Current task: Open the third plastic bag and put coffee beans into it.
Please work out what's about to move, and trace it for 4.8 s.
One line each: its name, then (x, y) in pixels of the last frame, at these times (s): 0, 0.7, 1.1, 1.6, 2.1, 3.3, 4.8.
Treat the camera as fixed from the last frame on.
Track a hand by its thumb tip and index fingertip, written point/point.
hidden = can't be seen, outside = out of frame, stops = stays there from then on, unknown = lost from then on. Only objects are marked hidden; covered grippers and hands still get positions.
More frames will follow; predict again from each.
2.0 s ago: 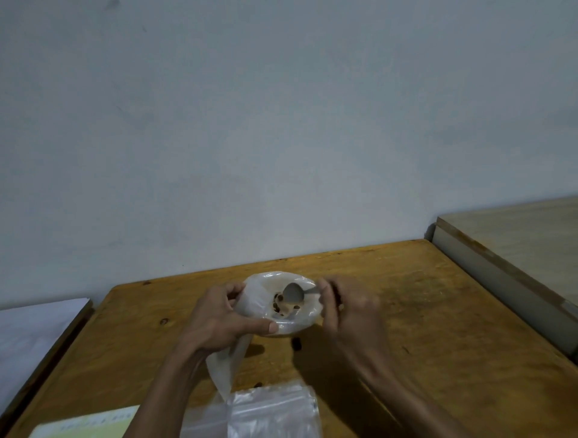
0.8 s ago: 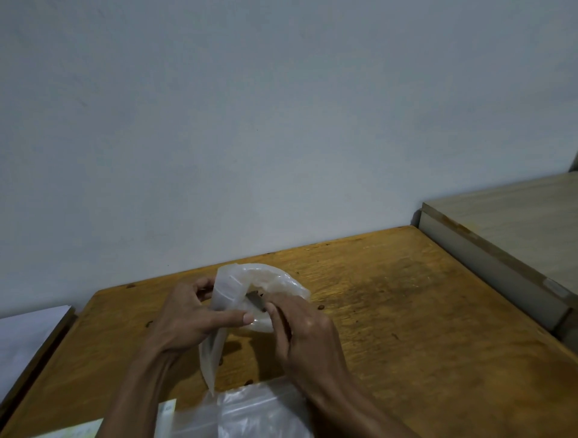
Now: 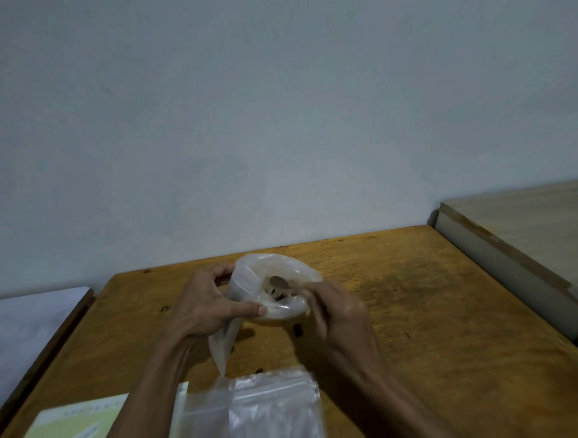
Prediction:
metal spoon: (288, 288) (319, 287) (315, 299) (311, 295) (293, 286) hidden (300, 304)
crumpled clear plastic bag: (279, 285) (294, 280) (294, 284) (289, 281) (280, 281) (280, 278) (280, 287)
zip pouch of coffee beans: (229, 321) (249, 300) (255, 299) (251, 291) (242, 298) (236, 306) (242, 294)
spoonful of coffee beans: hidden hidden hidden (288, 289) hidden hidden (276, 296)
left hand: (269, 316)/(252, 274) (285, 312)/(258, 254) (287, 308)/(264, 256) (280, 303)/(257, 254) (275, 308)/(252, 260) (266, 309)/(249, 263) (269, 305)/(257, 259)
right hand: (304, 293)/(294, 287) (340, 280)/(326, 289) (339, 289)/(324, 298) (338, 286)/(324, 295) (308, 284)/(300, 284) (276, 318)/(266, 303) (324, 302)/(316, 307)

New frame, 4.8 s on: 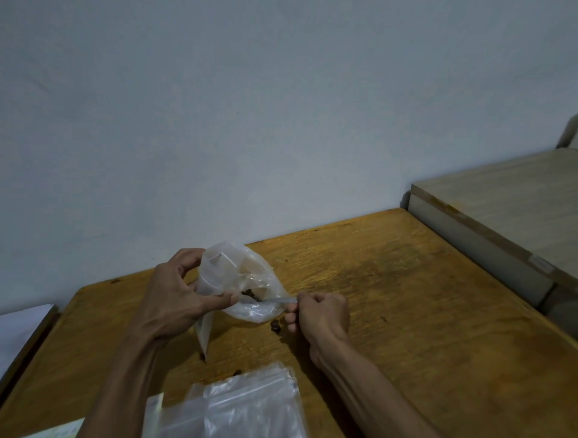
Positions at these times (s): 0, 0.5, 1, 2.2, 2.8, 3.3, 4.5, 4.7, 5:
metal spoon: (275, 300) (287, 297) (286, 288) (287, 280) (286, 294) (284, 284) (311, 275) (323, 251) (297, 228)
crumpled clear plastic bag: (251, 284) (257, 286) (264, 280) (266, 277) (267, 282) (266, 282) (263, 281) (264, 283) (272, 289)
zip pouch of coffee beans: (211, 296) (212, 312) (217, 310) (220, 304) (222, 300) (220, 304) (214, 315) (207, 315) (205, 287)
spoonful of coffee beans: (250, 294) (257, 296) (261, 285) (259, 282) (261, 293) (256, 288) (280, 280) (288, 257) (259, 239)
left hand: (240, 305)/(225, 258) (244, 312)/(221, 262) (250, 317)/(231, 263) (251, 297)/(218, 252) (256, 296)/(218, 247) (255, 304)/(220, 250) (254, 324)/(222, 260) (243, 330)/(215, 258) (243, 296)/(213, 227)
right hand: (299, 295)/(291, 301) (312, 288)/(307, 295) (314, 285)/(306, 290) (312, 269)/(308, 272) (306, 284)/(301, 287) (306, 271)/(301, 275) (348, 263)/(342, 265) (366, 239)/(359, 244) (341, 214)/(333, 221)

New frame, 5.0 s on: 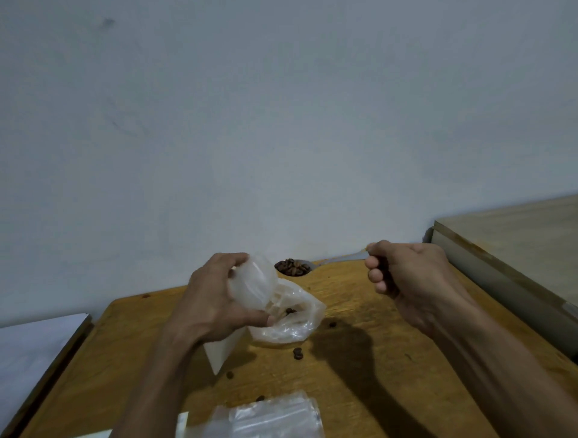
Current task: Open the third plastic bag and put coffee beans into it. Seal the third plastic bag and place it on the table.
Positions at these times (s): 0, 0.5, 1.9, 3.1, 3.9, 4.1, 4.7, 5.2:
metal spoon: (331, 260) (305, 296) (348, 285) (341, 287) stops
zip pouch of coffee beans: (238, 309) (238, 354) (254, 315) (207, 402) outside outside outside outside
spoonful of coffee beans: (293, 267) (273, 310) hidden (206, 429) outside outside outside outside
left hand: (274, 321)/(248, 252) (279, 355)/(258, 290) (283, 308)/(245, 263) (191, 333)/(203, 331) (148, 377)/(163, 378) (79, 384)/(96, 390) outside outside
right hand: (371, 249)/(363, 255) (331, 273)/(322, 286) (367, 289)/(363, 290) (224, 317)/(230, 320) (213, 339)/(202, 357) (149, 356)/(136, 372) outside outside

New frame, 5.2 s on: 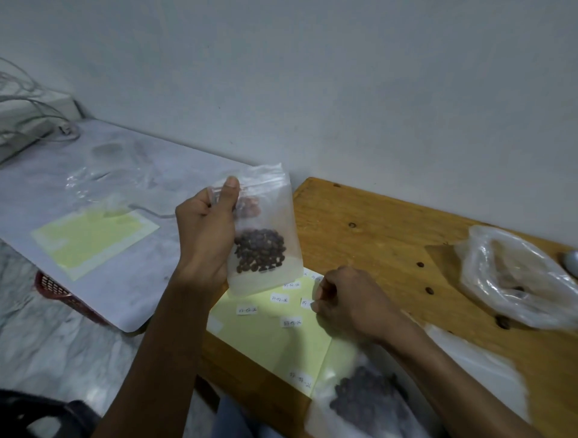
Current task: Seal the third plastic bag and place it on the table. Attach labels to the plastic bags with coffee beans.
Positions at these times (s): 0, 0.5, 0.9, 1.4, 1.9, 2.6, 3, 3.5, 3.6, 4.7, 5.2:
zip pouch of coffee beans: (258, 231) (293, 251) (317, 263) (320, 248) (339, 210) (332, 210) (326, 209) stops
zip pouch of coffee beans: (479, 384) (479, 384) (479, 384) (479, 384) (479, 384) (479, 384) (479, 384) (457, 402) (464, 374) (263, 224) (262, 222)
small white label: (307, 303) (307, 243) (316, 234) (324, 223) (342, 194) (332, 197) stops
small white label: hidden hidden hidden hidden hidden hidden hidden hidden hidden (288, 284) (295, 271)
spoonful of coffee beans: (259, 250) (291, 270) (319, 279) (321, 267) (332, 223) (329, 214) (321, 214) stops
left hand: (236, 179)/(248, 194) (280, 192)/(288, 214) (323, 214)/(325, 211) (324, 213)/(319, 193) (336, 203)/(320, 178) (324, 200)/(317, 193) (413, 332)/(393, 302) (463, 321)/(453, 327) (464, 290)/(463, 304) (241, 174)/(252, 187) (239, 170)/(250, 183)
right hand: (313, 303)/(324, 308) (316, 242)/(322, 246) (327, 222)/(325, 223) (333, 214)/(343, 214) (345, 210)/(362, 189) (350, 218)/(354, 212) (431, 345)/(427, 311) (453, 315)/(458, 315) (459, 285)/(465, 278) (289, 281)/(296, 272) (293, 284)/(297, 287)

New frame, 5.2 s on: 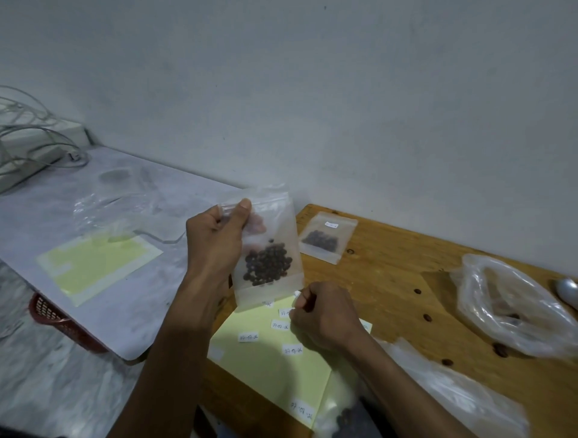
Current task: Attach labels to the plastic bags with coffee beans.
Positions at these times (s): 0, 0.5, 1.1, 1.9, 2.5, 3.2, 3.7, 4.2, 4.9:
zip pouch of coffee beans: (265, 249) (305, 272) (328, 274) (385, 242) (381, 249) stops
zip pouch of coffee beans: (348, 414) (348, 414) (348, 414) (348, 414) (348, 414) (348, 414) (348, 414) (374, 411) (365, 270)
small white label: (296, 298) (306, 244) (325, 243) (386, 226) (383, 237) stops
left hand: (245, 201)/(254, 213) (292, 221)/(303, 229) (325, 241)/(322, 226) (382, 243)/(367, 217) (376, 250)/(365, 230) (401, 339)/(398, 344) (386, 321)/(376, 329) (375, 325)/(373, 334) (358, 227)/(351, 224)
right hand: (294, 311)/(298, 314) (315, 237)/(316, 238) (335, 235)/(353, 232) (381, 242)/(392, 241) (385, 256)/(391, 248) (427, 356)/(431, 355) (416, 345)/(419, 343) (413, 341)/(406, 339) (384, 225)/(394, 207)

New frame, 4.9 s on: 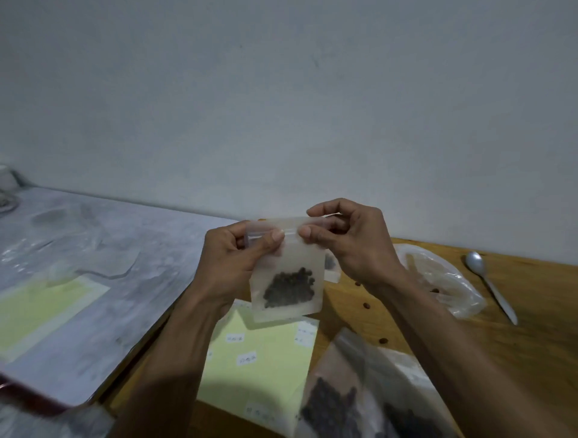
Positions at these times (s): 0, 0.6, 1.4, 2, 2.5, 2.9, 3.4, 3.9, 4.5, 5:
zip pouch of coffee beans: (287, 271) (180, 267) (194, 274) (194, 280) (241, 291) (250, 288) (257, 280) (277, 237) (277, 238) (281, 246)
small white label: (235, 340) (235, 340) (235, 340) (228, 339) (238, 264) (249, 260) (259, 255) (280, 212) (277, 224) (288, 233)
left hand: (280, 236)/(278, 233) (164, 235)/(171, 240) (180, 241)/(186, 244) (183, 245)/(187, 249) (232, 247)/(243, 251) (245, 250)/(253, 248) (253, 254)/(246, 238) (283, 250)/(263, 220) (276, 237)/(270, 225) (363, 358)/(340, 343)
right hand: (302, 230)/(310, 214) (222, 339)/(223, 325) (235, 303)/(230, 303) (236, 323)/(230, 331) (242, 262)/(241, 248) (250, 254)/(255, 237) (268, 255)/(282, 243) (286, 238)/(297, 227) (294, 246)/(299, 243) (357, 368)/(370, 345)

